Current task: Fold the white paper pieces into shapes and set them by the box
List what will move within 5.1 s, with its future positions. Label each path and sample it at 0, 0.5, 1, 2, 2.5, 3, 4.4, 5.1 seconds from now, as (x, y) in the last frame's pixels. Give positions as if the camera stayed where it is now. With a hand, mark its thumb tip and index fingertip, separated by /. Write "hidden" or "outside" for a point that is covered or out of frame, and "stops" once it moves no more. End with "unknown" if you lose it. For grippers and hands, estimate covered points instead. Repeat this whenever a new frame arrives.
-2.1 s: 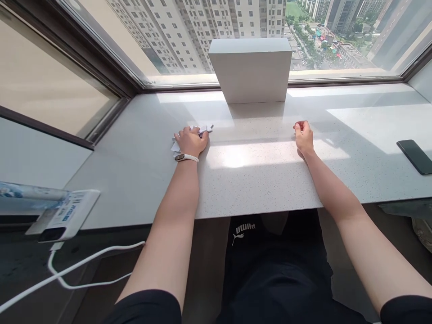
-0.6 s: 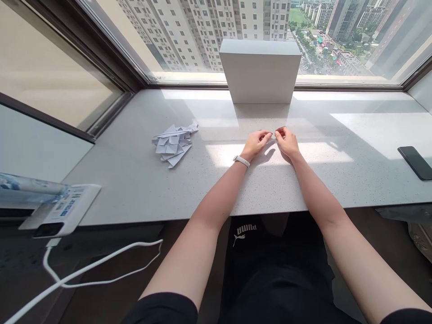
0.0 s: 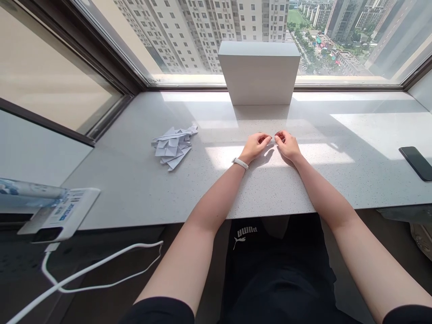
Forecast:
pile of folded white paper pieces: (173, 146) (173, 146) (173, 146) (264, 151) (272, 155) (274, 158) (264, 151) (264, 151)
long folded paper strip: hidden hidden hidden hidden hidden hidden (277, 136) (269, 129)
left hand: (270, 137)/(272, 142) (271, 137)/(271, 143) (176, 118)/(178, 119) (267, 146)/(265, 136) (264, 128)/(269, 126) (274, 140)/(274, 137) (274, 136)/(273, 138) (256, 123)/(251, 131)
right hand: (274, 136)/(273, 138) (274, 136)/(273, 138) (275, 134)/(273, 137) (287, 127)/(285, 130) (290, 127)/(291, 130) (291, 126)/(292, 130) (278, 141)/(279, 144) (283, 136)/(285, 133)

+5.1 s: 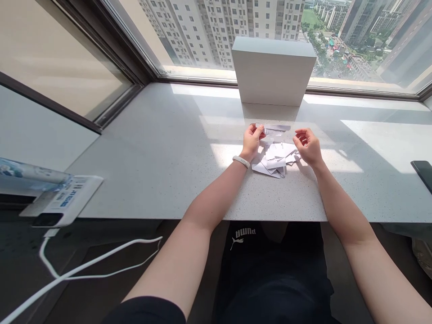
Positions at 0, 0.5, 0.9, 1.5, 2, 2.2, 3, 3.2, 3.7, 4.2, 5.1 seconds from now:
long folded paper strip: (277, 130) (273, 125) (272, 124) (274, 125) (274, 125) (274, 126) (274, 126) (274, 126) (280, 132) (281, 142) (285, 139)
long folded paper strip: hidden hidden hidden hidden hidden hidden (292, 139) (292, 145) (287, 143) (283, 139) (285, 136)
left hand: (263, 123)/(259, 130) (261, 123)/(257, 127) (259, 124)/(256, 127) (259, 125)/(257, 128) (260, 125)/(257, 127) (260, 125)/(257, 127) (261, 125)/(258, 128) (261, 125)/(258, 128) (268, 128)/(267, 131) (276, 132)/(278, 129) (276, 134)/(274, 129)
right hand: (291, 138)/(292, 135) (278, 158)/(280, 151) (295, 137)/(299, 133) (280, 151)/(283, 152) (276, 158)/(282, 157) (273, 159)/(280, 159) (296, 139)/(296, 141) (291, 143)/(294, 145) (286, 146)/(289, 144) (285, 144)/(283, 142) (293, 138)/(297, 137)

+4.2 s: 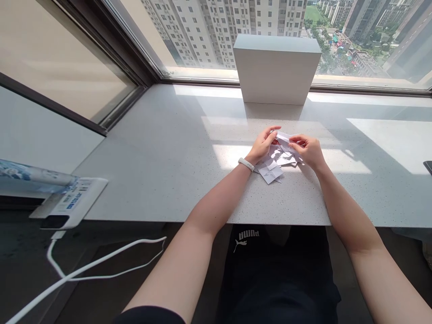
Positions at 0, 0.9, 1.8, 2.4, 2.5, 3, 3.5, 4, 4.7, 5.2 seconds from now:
long folded paper strip: (285, 142) (288, 139) (288, 137) (286, 138) (286, 138) (288, 136) (277, 123) (277, 123) (275, 121) (274, 120)
left hand: (280, 131)/(281, 129) (280, 133)/(277, 128) (272, 127)/(276, 131) (274, 125)/(276, 132) (278, 126)/(277, 132) (278, 129)/(277, 129) (262, 123)/(262, 122) stops
right hand: (289, 144)/(287, 142) (297, 138)/(301, 136) (299, 135)/(303, 135) (297, 136)/(301, 136) (297, 136)/(301, 136) (299, 133)/(301, 133) (295, 155)/(288, 145) (296, 138)/(295, 138) (305, 128)/(308, 130) (315, 125)/(317, 125)

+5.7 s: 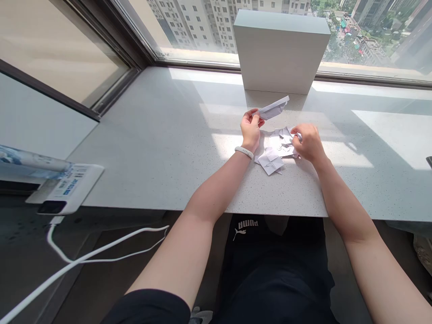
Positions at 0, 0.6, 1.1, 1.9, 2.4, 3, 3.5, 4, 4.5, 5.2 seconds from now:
long folded paper strip: (273, 108) (274, 110) (275, 109) (285, 125) (289, 128) (289, 130) (291, 131) (293, 125) stops
long folded paper strip: hidden hidden (271, 138) (297, 117) (291, 126) (289, 127) (290, 129) hidden hidden hidden
left hand: (258, 111)/(257, 110) (259, 112)/(259, 110) (258, 111)/(259, 110) (278, 119)/(277, 118) (281, 119)/(279, 119) (283, 125)/(284, 119) (284, 127)/(284, 124) (280, 120)/(280, 118) stops
right hand: (292, 140)/(285, 138) (277, 143)/(279, 136) (276, 145)/(275, 136) (297, 126)/(293, 120) (298, 130)/(297, 125) (298, 129)/(296, 126) (296, 130)/(296, 127) (306, 120)/(305, 118) stops

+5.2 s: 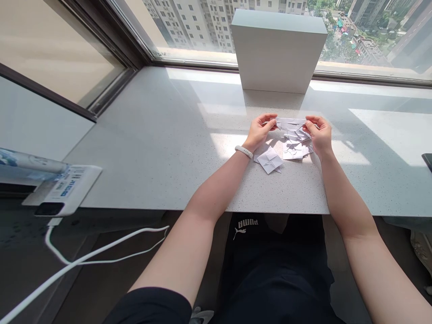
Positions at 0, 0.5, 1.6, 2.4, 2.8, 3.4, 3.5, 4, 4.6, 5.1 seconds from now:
long folded paper strip: (291, 124) (294, 122) (300, 99) stops
square folded paper piece: hidden (308, 132) (308, 132) (308, 132) (309, 131) (290, 124) (288, 124) (277, 114) stops
left hand: (278, 119)/(277, 117) (276, 119)/(276, 116) (277, 122)/(277, 123) (277, 122)/(277, 124) (280, 126)/(280, 128) (286, 124)/(279, 130) (284, 121)/(277, 130) (274, 112)/(270, 120) stops
right hand: (301, 119)/(304, 119) (306, 118)/(314, 116) (316, 101)/(317, 92) (317, 126)/(319, 128) (308, 134)/(311, 129) (286, 128)/(291, 131) (285, 129)/(290, 131) (281, 144)/(284, 147) (272, 156)/(280, 158) (279, 152)/(281, 154)

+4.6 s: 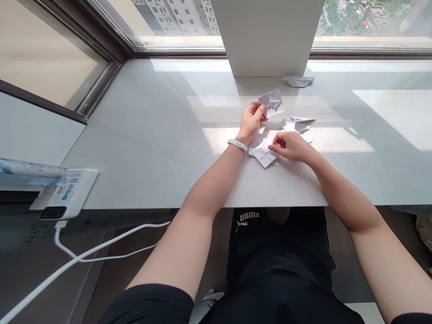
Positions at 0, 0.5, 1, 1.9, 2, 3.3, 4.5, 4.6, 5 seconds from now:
square folded paper piece: (271, 102) (271, 102) (272, 103) (277, 107) (276, 109) (285, 120) (285, 119) (281, 113) (281, 114)
square folded paper piece: hidden hidden (290, 140) (290, 129) (289, 120) (286, 119) (286, 119) (282, 113) (283, 114)
left hand: (268, 99)/(266, 107) (268, 101)/(267, 106) (269, 100)/(267, 106) (276, 102)/(270, 112) (279, 104)/(271, 114) (284, 111)/(279, 121) (284, 113)/(276, 122) (281, 108)/(273, 120) (279, 109)/(272, 118)
right hand: (269, 148)/(277, 150) (276, 143)/(279, 145) (290, 143)/(292, 137) (290, 126)/(295, 125) (290, 117)/(293, 114) (289, 115)/(297, 117) (286, 114)/(296, 112) (276, 126)/(287, 126) (271, 152)/(270, 144)

